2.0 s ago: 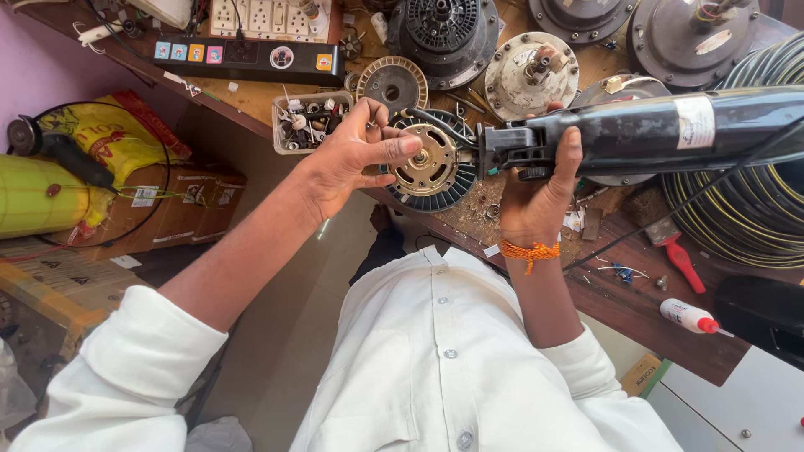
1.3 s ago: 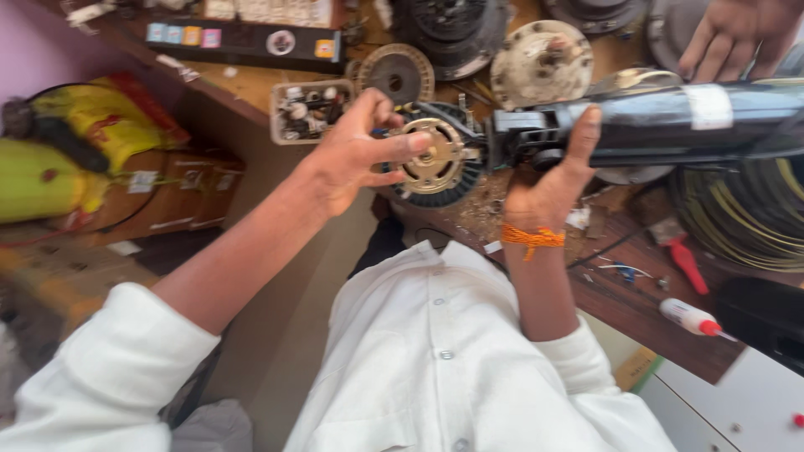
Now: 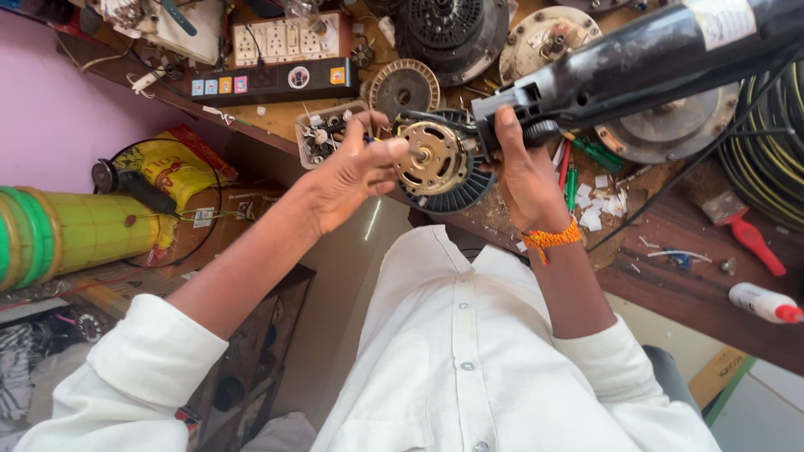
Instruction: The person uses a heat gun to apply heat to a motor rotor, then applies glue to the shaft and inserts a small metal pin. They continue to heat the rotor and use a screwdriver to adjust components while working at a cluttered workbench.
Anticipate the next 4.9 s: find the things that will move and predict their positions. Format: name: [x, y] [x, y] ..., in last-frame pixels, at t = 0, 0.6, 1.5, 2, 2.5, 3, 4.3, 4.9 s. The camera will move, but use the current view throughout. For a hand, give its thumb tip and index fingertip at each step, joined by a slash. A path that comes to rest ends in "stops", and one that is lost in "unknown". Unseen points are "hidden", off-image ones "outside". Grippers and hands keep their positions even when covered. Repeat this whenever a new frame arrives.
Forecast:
black fan stand with brass motor cover: [584, 85] [591, 58] [530, 62] [451, 54] [477, 3] [495, 9] [495, 32] [580, 9]
left hand: [398, 157]/[387, 128] [382, 123]/[387, 121] [334, 127]/[342, 113] [397, 175]/[390, 152] [348, 168]/[344, 152] [307, 175]/[318, 171] [323, 167]/[331, 163] [320, 154]/[318, 153]
right hand: [508, 116]/[498, 108] [500, 97]/[499, 83] [478, 80]/[461, 89] [438, 71]/[406, 76] [463, 11]/[439, 23] [522, 10]/[489, 11] [504, 34]/[494, 26] [600, 12]/[558, 18]

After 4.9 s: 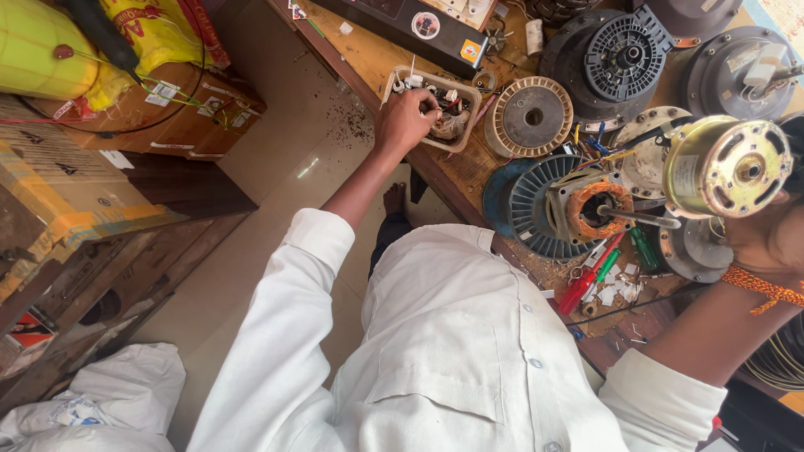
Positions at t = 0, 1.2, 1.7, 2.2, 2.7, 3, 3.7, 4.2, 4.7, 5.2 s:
black fan stand with brass motor cover: [791, 148] outside outside outside outside outside outside outside outside outside
small metal sleeve: hidden hidden hidden hidden [517, 101] [714, 257] [729, 251] [706, 240] [705, 241] [689, 242]
left hand: [436, 114]/[432, 110] [509, 115]/[513, 105] [511, 110]/[506, 100] [508, 110]/[504, 90] [536, 103]/[532, 92] [695, 263]/[718, 248] [720, 261]/[746, 241] [701, 253]/[708, 233] [695, 247]/[714, 231] [684, 250]/[690, 234]
right hand: outside/[763, 140] outside/[794, 134] outside/[795, 127] outside/[789, 134] outside/[799, 127] outside outside outside outside outside

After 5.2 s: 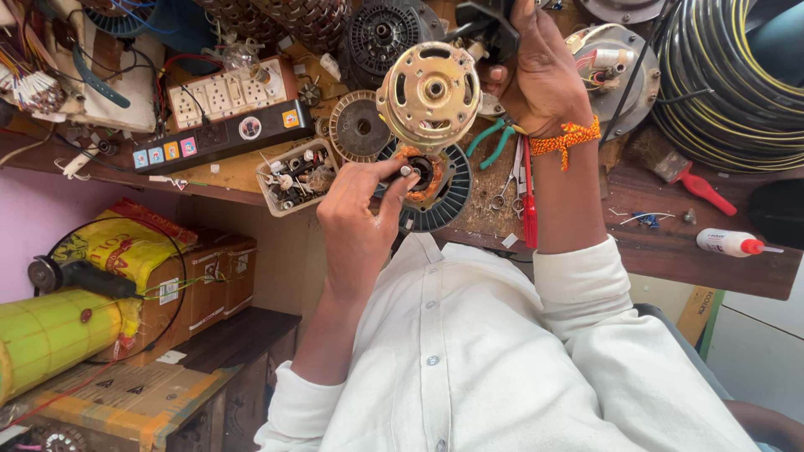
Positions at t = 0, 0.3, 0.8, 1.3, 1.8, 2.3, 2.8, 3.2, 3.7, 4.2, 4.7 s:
black fan stand with brass motor cover: [492, 23] [486, 30] [490, 39] [507, 20] [520, 4] outside [500, 22] outside [513, 3] [494, 23] [489, 44]
small thin washer: hidden hidden hidden hidden hidden hidden hidden [338, 139] [405, 162] [413, 157] [403, 174]
left hand: [411, 178]/[399, 167] [414, 183]/[410, 165] [409, 180]/[410, 166] [286, 169]/[280, 164] [344, 130]/[337, 122] [354, 167]/[345, 144] [310, 164]/[299, 151] [334, 155]/[338, 154] [400, 164]/[403, 152] [407, 165]/[404, 154] [406, 183]/[398, 164]
right hand: [530, 4]/[488, 6] [525, 10]/[493, 5] [523, 20]/[495, 22] [554, 1]/[516, 10] outside/[512, 15] outside/[492, 14] outside/[501, 6] outside/[495, 11] [546, 5]/[493, 17] [532, 14]/[493, 17] [518, 16]/[495, 29]

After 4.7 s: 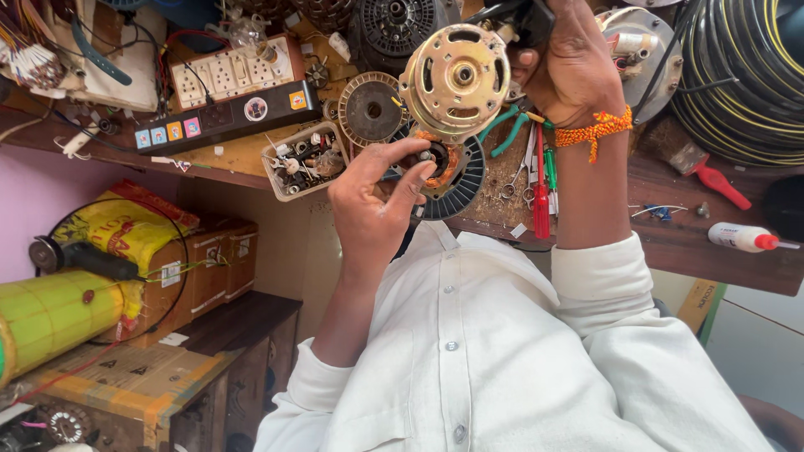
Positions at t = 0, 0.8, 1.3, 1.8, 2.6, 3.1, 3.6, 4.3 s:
black fan stand with brass motor cover: [521, 18] [545, 1] [546, 2] outside outside outside outside outside
white glue bottle with red cap: [742, 237] [742, 237] [742, 237] [742, 237] [742, 237] [733, 220] [557, 220] [469, 207]
left hand: [430, 165]/[422, 144] [444, 176]/[438, 154] [426, 172]/[417, 143] [424, 134]/outside [485, 5]/outside outside [471, 26]/outside [462, 9]/outside
right hand: outside/[529, 2] outside outside outside [524, 149]/[524, 97] [717, 205]/[790, 218] [536, 236]/[579, 202] [455, 217]/[479, 171]

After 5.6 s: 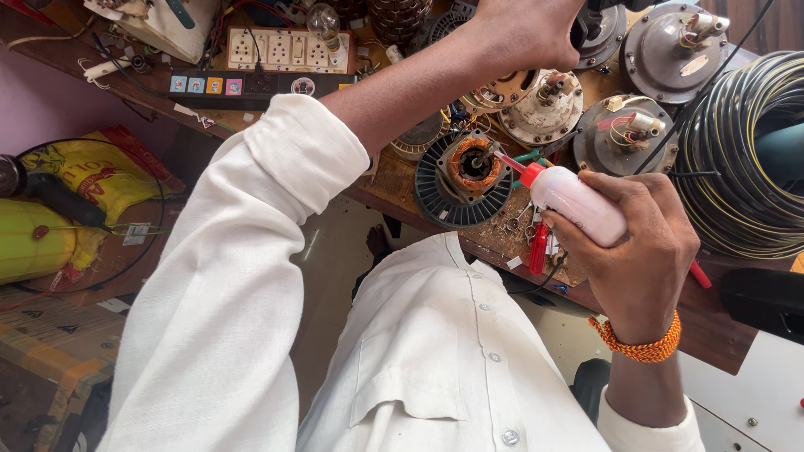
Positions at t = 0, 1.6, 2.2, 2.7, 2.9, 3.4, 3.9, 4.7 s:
black fan stand with brass motor cover: [588, 19] hidden outside outside [613, 17] [572, 31] [524, 48] [567, 85]
white glue bottle with red cap: [575, 205] [702, 324] [700, 339] stops
right hand: [550, 215]/[591, 180] [679, 317]/[718, 331] [667, 238]/[681, 218] [664, 45]/outside [657, 55]/outside [627, 77]/outside [627, 67]/outside [648, 181]/[676, 81]

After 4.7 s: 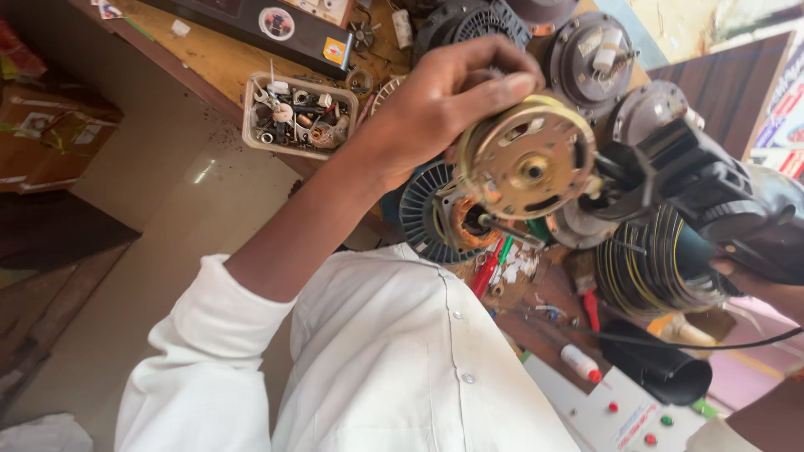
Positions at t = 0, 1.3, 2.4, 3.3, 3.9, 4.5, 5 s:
black fan stand with brass motor cover: [697, 182] [722, 291] [721, 292] [754, 301] [703, 308] [709, 310] [683, 317]
left hand: [524, 89]/[533, 86] [538, 339]/[558, 285] [590, 261]/[587, 224] [674, 238]/[658, 202] [557, 292]/[680, 172] [566, 267]/[702, 159] [559, 249]/[676, 165]
right hand: [685, 272]/[743, 191] [724, 364]/[755, 292] [729, 362]/[769, 286] [721, 358]/[791, 309] [681, 362]/[748, 308] [673, 377]/[747, 328] [648, 386]/[723, 345]

